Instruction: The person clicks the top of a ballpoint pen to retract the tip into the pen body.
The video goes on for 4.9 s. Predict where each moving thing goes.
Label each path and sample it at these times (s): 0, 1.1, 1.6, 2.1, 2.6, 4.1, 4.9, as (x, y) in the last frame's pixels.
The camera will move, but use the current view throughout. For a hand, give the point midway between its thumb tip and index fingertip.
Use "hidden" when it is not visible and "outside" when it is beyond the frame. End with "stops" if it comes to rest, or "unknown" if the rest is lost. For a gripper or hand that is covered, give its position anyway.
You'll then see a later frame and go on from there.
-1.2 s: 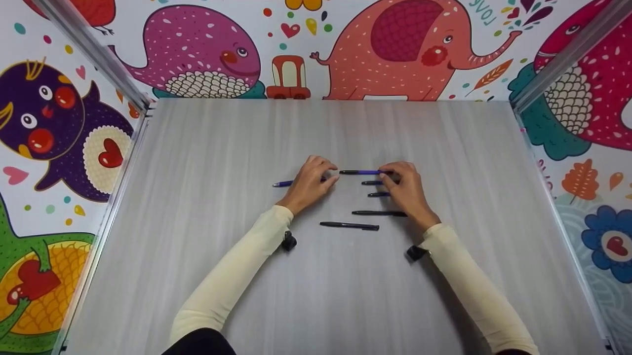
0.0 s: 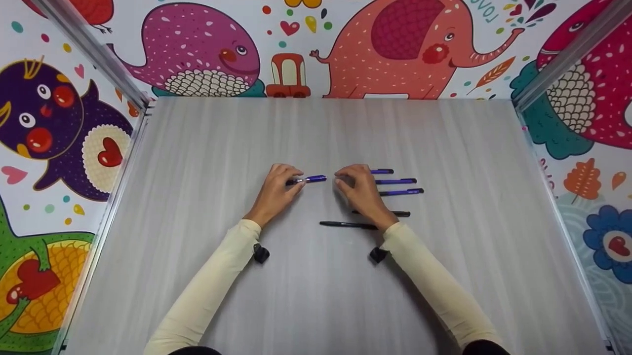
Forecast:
blue ballpoint pen with silver band: (300, 180) (306, 182) (319, 183) (338, 188) (351, 191) (362, 186) (362, 190)
left hand: (303, 184) (296, 188) (309, 190) (326, 194) (340, 197) (360, 202) (362, 206)
right hand: (335, 183) (326, 186) (340, 187) (358, 193) (372, 195) (370, 173) (364, 176)

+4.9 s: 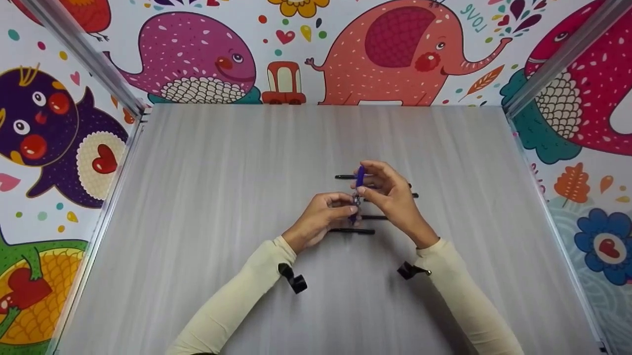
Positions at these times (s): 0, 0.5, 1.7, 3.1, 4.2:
blue ballpoint pen with silver band: (357, 195) (359, 198) (358, 201) (352, 201) (333, 198)
left hand: (358, 211) (359, 213) (359, 215) (346, 217) (321, 205)
right hand: (359, 181) (359, 182) (356, 184) (368, 186) (356, 204)

